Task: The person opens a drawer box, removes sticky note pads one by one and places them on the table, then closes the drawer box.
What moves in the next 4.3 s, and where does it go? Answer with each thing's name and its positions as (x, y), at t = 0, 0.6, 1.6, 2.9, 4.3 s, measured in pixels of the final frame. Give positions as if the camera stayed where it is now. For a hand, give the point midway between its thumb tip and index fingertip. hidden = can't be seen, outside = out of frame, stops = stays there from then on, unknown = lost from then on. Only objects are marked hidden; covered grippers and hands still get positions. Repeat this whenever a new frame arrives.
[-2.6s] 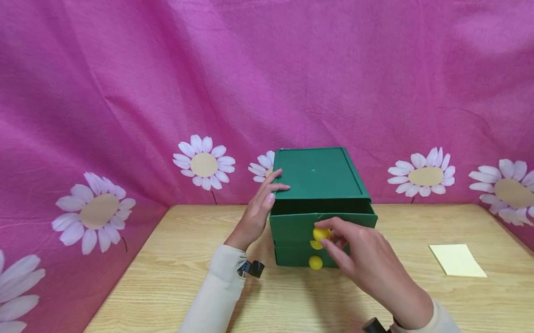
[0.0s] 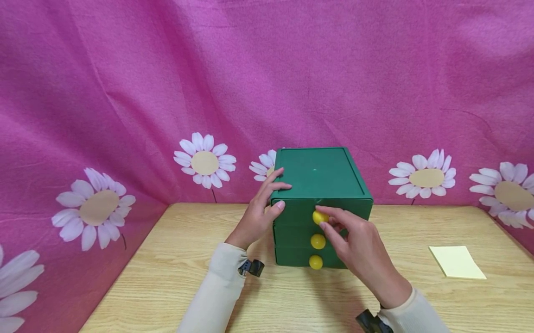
right hand: (319, 216) (319, 215) (322, 215) (327, 230) (316, 241)

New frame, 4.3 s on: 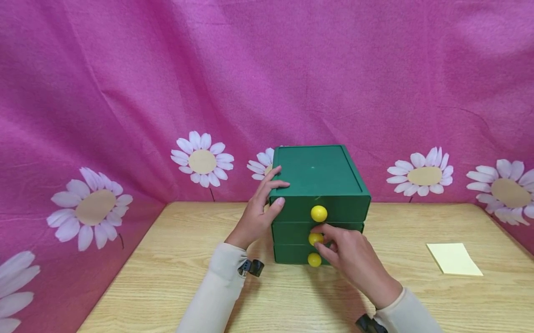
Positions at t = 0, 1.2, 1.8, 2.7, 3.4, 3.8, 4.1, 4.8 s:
green drawer with yellow knob: (317, 234) (317, 235) (318, 238) (318, 241) stops
right hand: (314, 240) (313, 241) (315, 244) (315, 248) (316, 253) stops

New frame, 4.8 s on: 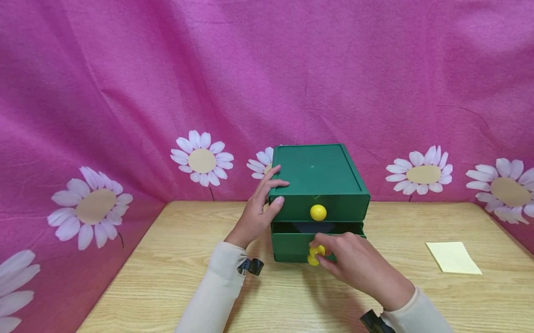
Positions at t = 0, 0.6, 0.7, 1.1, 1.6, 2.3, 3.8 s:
right hand: (315, 255) (315, 255) (316, 255) (316, 258) (319, 267) (318, 270) (318, 271)

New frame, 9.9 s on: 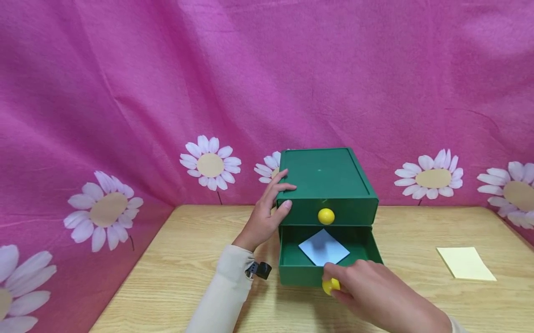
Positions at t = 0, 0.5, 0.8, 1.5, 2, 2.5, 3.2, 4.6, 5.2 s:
green drawer with yellow knob: (329, 262) (329, 263) (329, 264) (329, 266) (330, 267) (330, 268) (330, 269) stops
right hand: (329, 288) (329, 294) (331, 298) (333, 304) (333, 307) (333, 309) (333, 313) (333, 324) (334, 327)

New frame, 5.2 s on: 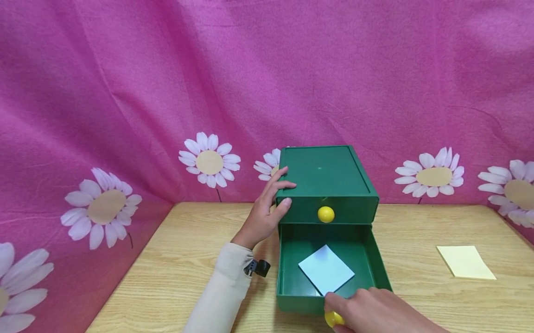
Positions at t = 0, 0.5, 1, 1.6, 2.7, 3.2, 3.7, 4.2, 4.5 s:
light blue sticky note pad: (326, 270) (326, 270) (326, 270) (326, 270) (326, 270) (321, 274) (314, 274) stops
right hand: (333, 326) outside outside (333, 329) (331, 276) (326, 278) (323, 280) (324, 285) (324, 286)

